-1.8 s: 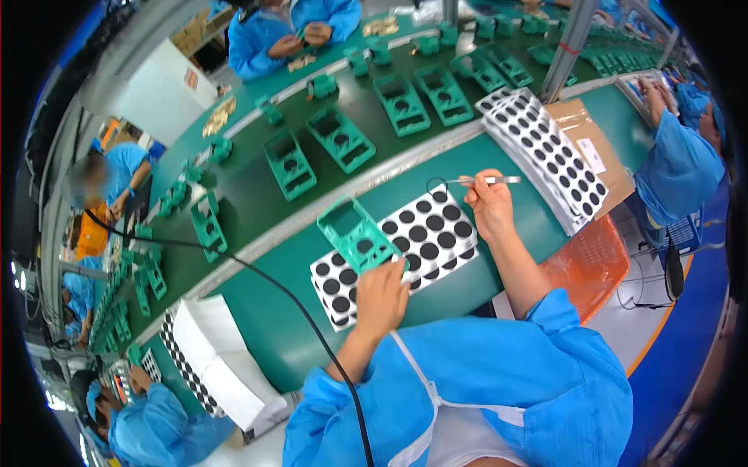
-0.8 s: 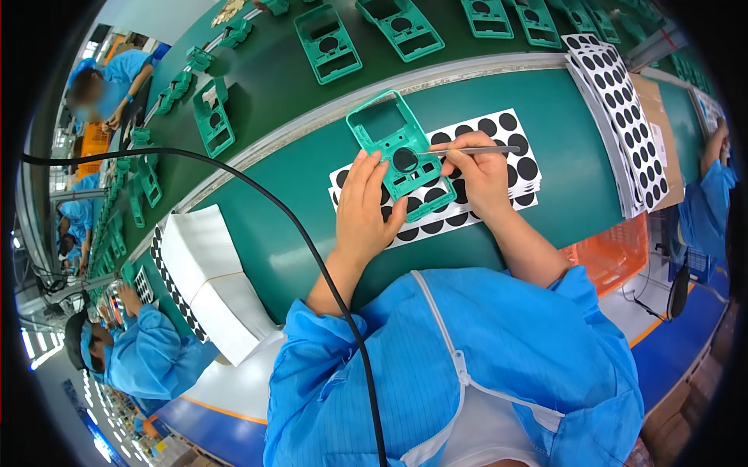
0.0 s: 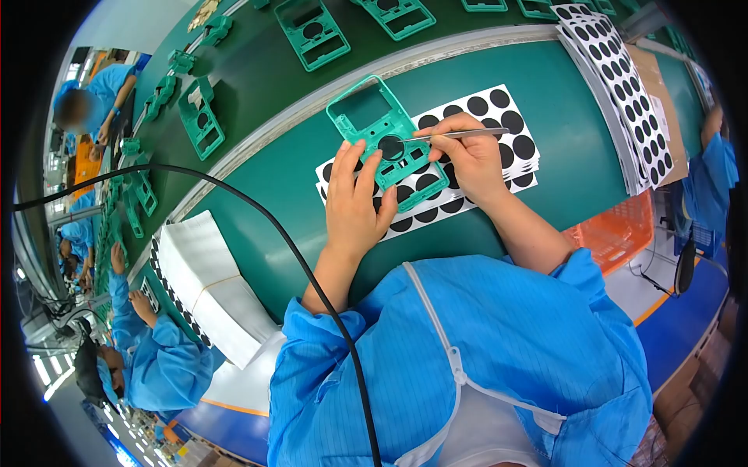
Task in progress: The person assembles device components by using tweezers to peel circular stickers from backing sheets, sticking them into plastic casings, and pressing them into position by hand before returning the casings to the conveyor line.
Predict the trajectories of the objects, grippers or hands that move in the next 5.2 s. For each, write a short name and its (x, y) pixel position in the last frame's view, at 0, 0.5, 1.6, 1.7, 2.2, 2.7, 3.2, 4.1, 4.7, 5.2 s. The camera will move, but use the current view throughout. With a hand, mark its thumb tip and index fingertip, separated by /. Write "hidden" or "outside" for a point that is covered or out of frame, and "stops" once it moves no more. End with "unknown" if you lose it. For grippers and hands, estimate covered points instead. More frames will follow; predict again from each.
metal tweezers: (459, 134) (460, 133) (454, 140) (453, 140) (452, 143) (458, 155) (451, 162) (494, 154) (441, 156) (460, 162)
green plastic casing: (386, 142) (388, 142) (387, 142) (386, 143) (384, 143) (382, 147) (381, 148) (308, 69) (287, 34) (287, 34)
black ring sticker: (390, 147) (392, 147) (392, 147) (392, 148) (390, 148) (389, 149) (390, 150) (313, 76) hidden hidden
left hand: (389, 187)/(378, 153) (390, 187)/(389, 159) (393, 189)/(399, 158) (393, 189)/(400, 158) (397, 189)/(402, 157) (401, 192)/(401, 156) (400, 193)/(390, 147) (290, 93)/(278, 74) (293, 134)/(303, 125) (330, 168)/(329, 160)
right hand: (435, 138)/(429, 135) (434, 137)/(426, 136) (430, 140)/(423, 138) (430, 141)/(424, 137) (431, 144)/(422, 139) (432, 152)/(425, 146) (426, 157)/(420, 149) (466, 142)/(472, 135) (423, 159)/(423, 151) (451, 150)/(430, 129)

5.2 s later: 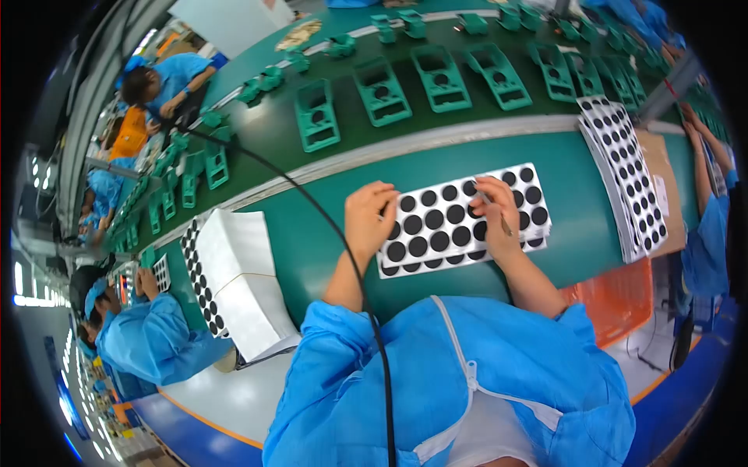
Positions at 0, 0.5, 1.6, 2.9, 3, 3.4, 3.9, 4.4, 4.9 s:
metal tweezers: (496, 212) (493, 215) (483, 222) (425, 212) (425, 213) (428, 213) (425, 213) (423, 213) (427, 205)
left hand: (393, 201)/(394, 195) (393, 207)/(393, 200) (388, 224)/(389, 201) (389, 233)/(389, 202) (389, 233)/(389, 203) (388, 233)/(388, 203) (388, 234)/(389, 202) (388, 246)/(395, 214) (395, 245)/(396, 217)
right hand: (492, 201)/(477, 186) (488, 198)/(471, 192) (480, 210)/(466, 198) (409, 215)/(411, 213) (409, 215)/(411, 214) (409, 218)/(409, 220) (408, 219)/(408, 221) (413, 218)/(414, 219) (419, 211)/(421, 210)

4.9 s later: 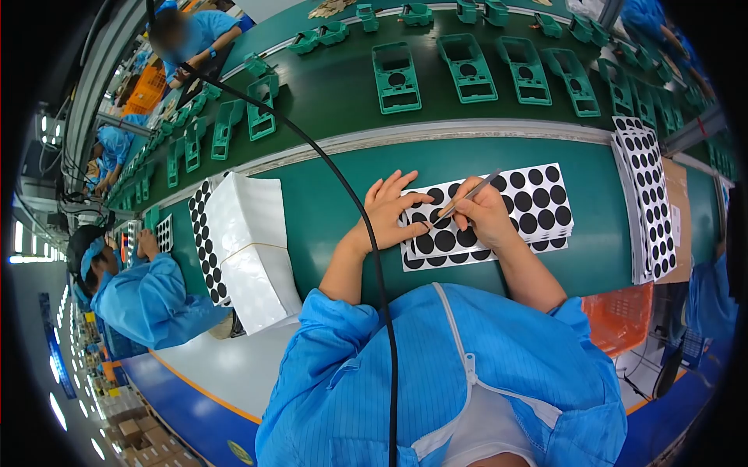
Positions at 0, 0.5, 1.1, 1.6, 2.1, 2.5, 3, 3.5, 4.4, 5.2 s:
metal tweezers: (466, 196) (475, 187) (475, 187) (473, 186) (472, 188) (469, 188) (468, 186) (463, 186) (458, 182) (454, 182)
black ring sticker: (421, 222) (425, 212) (418, 205) (419, 202) (418, 201) (421, 198) (419, 198) (415, 198) (410, 192) (412, 191)
left hand: (425, 232)/(429, 202) (420, 221)/(428, 202) (410, 204)/(414, 210) (412, 210)/(416, 202) (410, 209)/(407, 200) (406, 202)/(406, 190) (399, 198)/(400, 190) (392, 199)/(393, 191) (377, 199)/(380, 190) (251, 146)/(241, 146)
right hand: (457, 201)/(459, 200) (471, 186)/(471, 185) (462, 188)/(465, 186) (460, 188)/(462, 187) (458, 188)/(461, 186) (462, 186)/(464, 184) (460, 182)/(462, 181) (454, 183)/(456, 182) (454, 178)/(454, 176) (452, 178)/(455, 174)

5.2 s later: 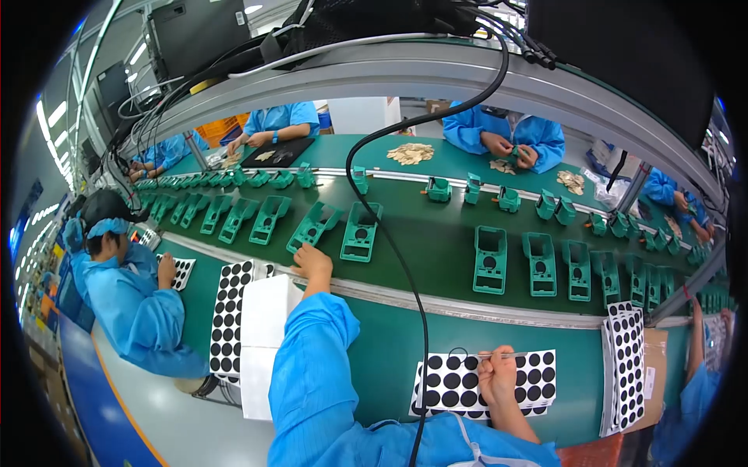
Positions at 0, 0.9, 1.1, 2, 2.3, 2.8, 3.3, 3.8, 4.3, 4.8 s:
metal tweezers: (498, 355) (504, 350) (504, 350) (504, 368) (497, 369) stops
green plastic casing: (313, 228) (444, 353) (449, 361) (455, 365) stops
black ring sticker: (458, 355) (482, 341) (471, 345) (457, 364) (452, 367) stops
left hand: (316, 253)/(306, 247) (449, 404)/(454, 376) (447, 401)/(452, 376) (437, 391)/(442, 357) (431, 384)/(437, 356) (432, 385)/(441, 363) (432, 385)/(440, 365) (432, 385)/(440, 365) (433, 386)/(443, 371) (433, 385)/(445, 371)
right hand: (497, 351)/(500, 349) (512, 345)/(510, 345) (508, 345)/(506, 345) (495, 364)/(498, 362) (488, 366)/(490, 365) (485, 367)/(486, 366) stops

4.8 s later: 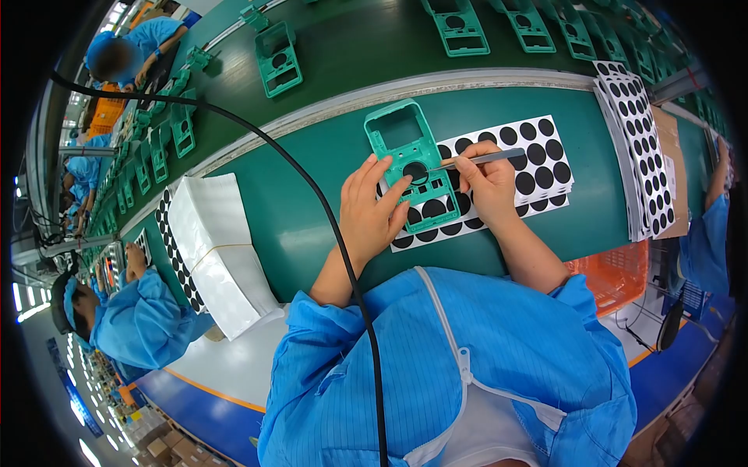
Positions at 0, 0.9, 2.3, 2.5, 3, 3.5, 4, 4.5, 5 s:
left hand: (402, 204)/(407, 179) (402, 203)/(396, 168) (402, 204)/(410, 181) (403, 204)/(411, 183) (405, 203)/(414, 182) (406, 204)/(415, 183) (406, 202)/(417, 183) (410, 199)/(427, 181) (413, 202)/(429, 181)

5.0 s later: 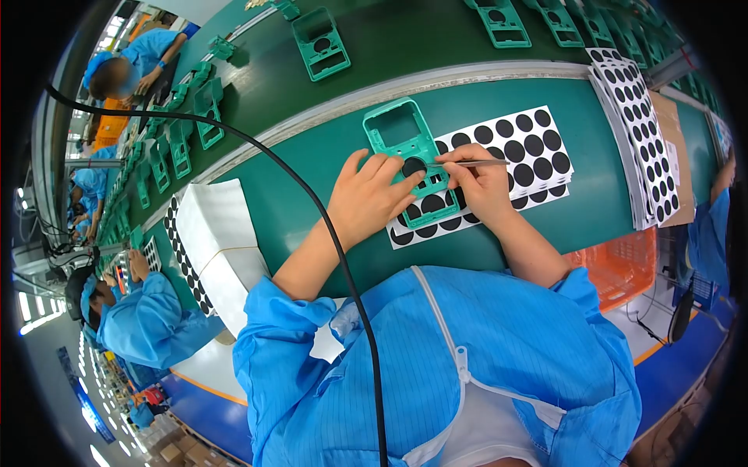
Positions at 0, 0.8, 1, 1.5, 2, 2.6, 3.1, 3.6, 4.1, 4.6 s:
metal tweezers: (471, 163) (468, 176) (465, 177) (468, 193) (481, 411) (497, 405) (536, 210) (507, 175) (469, 152) (465, 159)
green plastic casing: (410, 162) (411, 167) (410, 168) (407, 168) (416, 167) (411, 162) (288, 57) (311, 48) stops
black ring sticker: (414, 169) (415, 172) (413, 173) (411, 171) (420, 172) (415, 167) (290, 62) (313, 49) stops
left hand: (407, 198)/(422, 176) (408, 200)/(422, 177) (408, 201)/(423, 176) (408, 200)/(423, 172) (410, 197)/(413, 165) (390, 175)/(368, 144) (297, 77)/(272, 67) (393, 168)/(391, 147) (411, 204)/(415, 182) (421, 211)/(425, 185)
right hand: (448, 164)/(443, 163) (446, 175)/(448, 171) (444, 176)/(445, 172) (441, 183)/(443, 178) (487, 439)/outside (526, 448)/(518, 465) (530, 199)/(520, 176) (484, 171)/(487, 159) (447, 160)/(452, 159) (445, 165)/(449, 165)

